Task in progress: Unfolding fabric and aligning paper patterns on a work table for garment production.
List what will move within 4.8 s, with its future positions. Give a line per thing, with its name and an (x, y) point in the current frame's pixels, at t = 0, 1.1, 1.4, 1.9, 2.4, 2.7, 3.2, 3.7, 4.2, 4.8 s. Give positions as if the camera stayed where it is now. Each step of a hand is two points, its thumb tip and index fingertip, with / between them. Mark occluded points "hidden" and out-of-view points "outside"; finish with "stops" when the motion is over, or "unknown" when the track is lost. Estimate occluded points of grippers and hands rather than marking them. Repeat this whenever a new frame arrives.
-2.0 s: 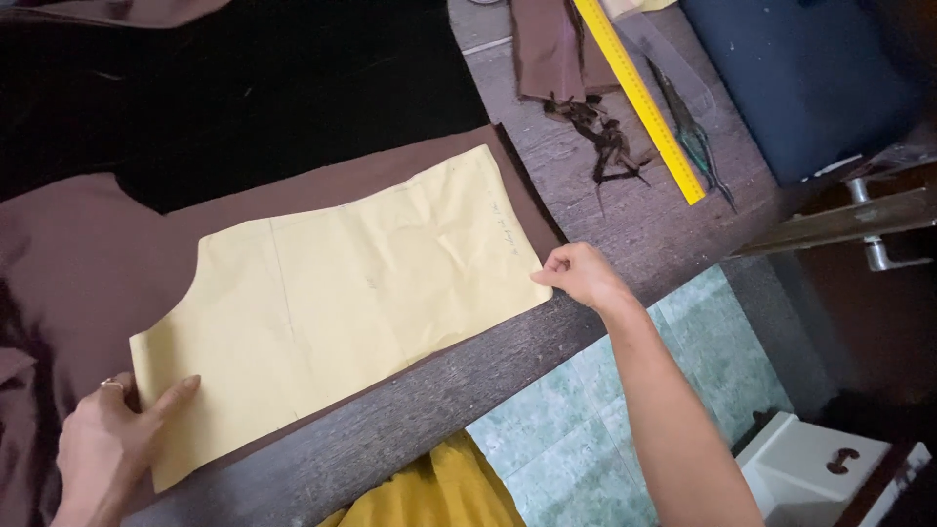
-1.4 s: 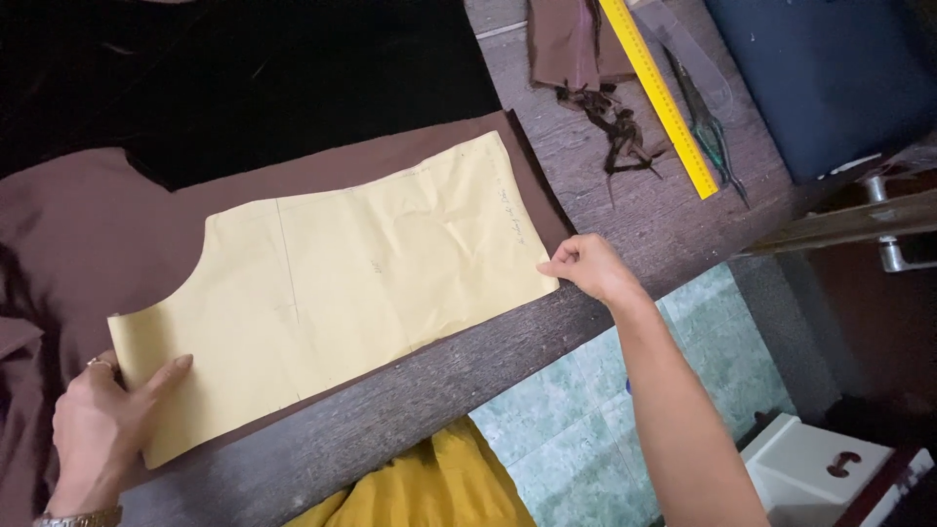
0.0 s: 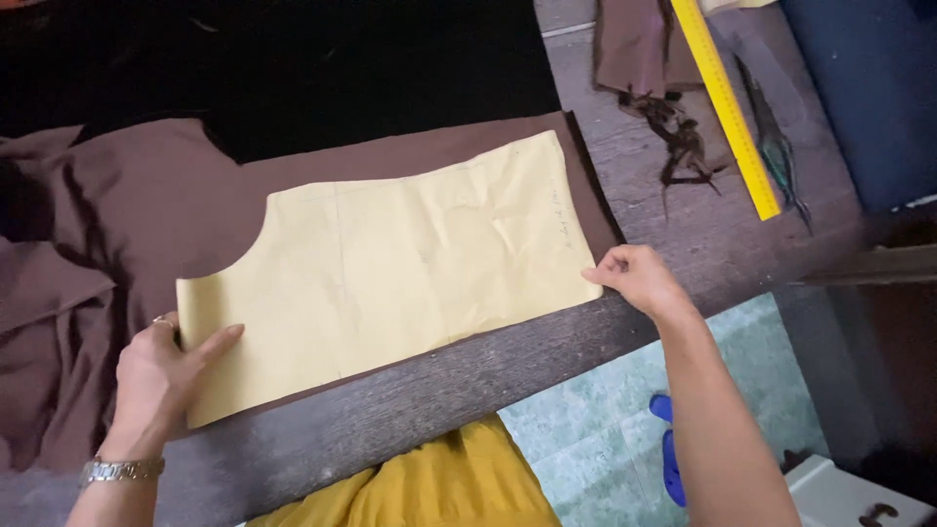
left hand: (233, 334)/(204, 341) (542, 235)/(547, 181) (566, 210)/(556, 165) (568, 213)/(563, 163) stops

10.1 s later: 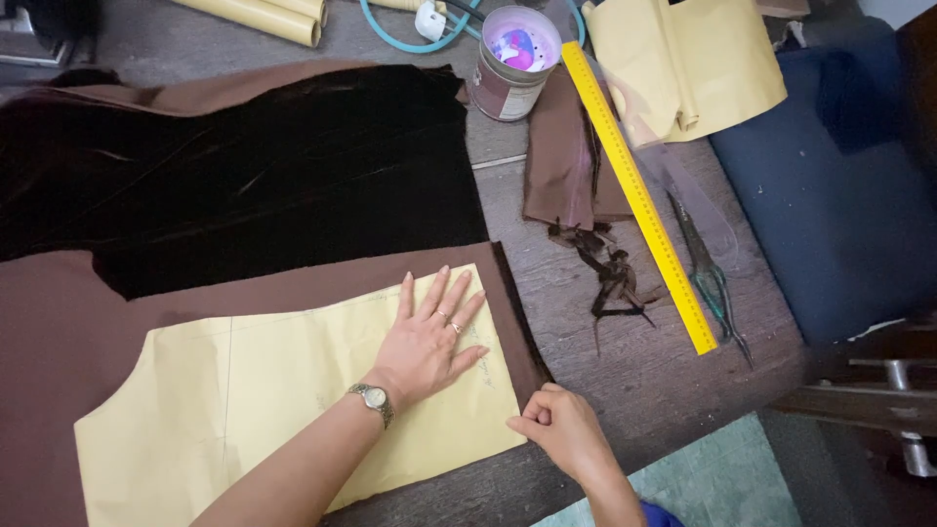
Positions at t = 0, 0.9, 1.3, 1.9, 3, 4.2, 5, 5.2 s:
yellow ruler: (640, 196) (640, 196) (640, 196) (640, 196) (571, 313) (511, 400) stops
right hand: (511, 422)/(533, 432) (515, 422)/(528, 425) (516, 422)/(530, 423) (525, 403)/(538, 405) (595, 437)/(607, 383) (522, 520)/(547, 465) stops

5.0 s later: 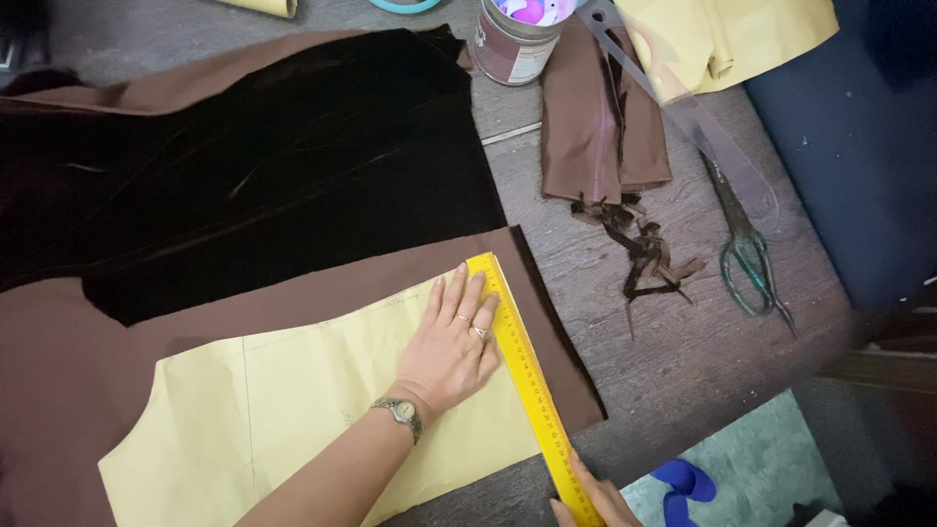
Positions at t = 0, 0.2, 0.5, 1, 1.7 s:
yellow ruler: (537, 398) (537, 399) (537, 399) (537, 400) (727, 302)
right hand: (553, 511)/(577, 449) (552, 511)/(577, 450) (554, 509)/(578, 452) (554, 510)/(578, 454) (706, 392)/(745, 365)

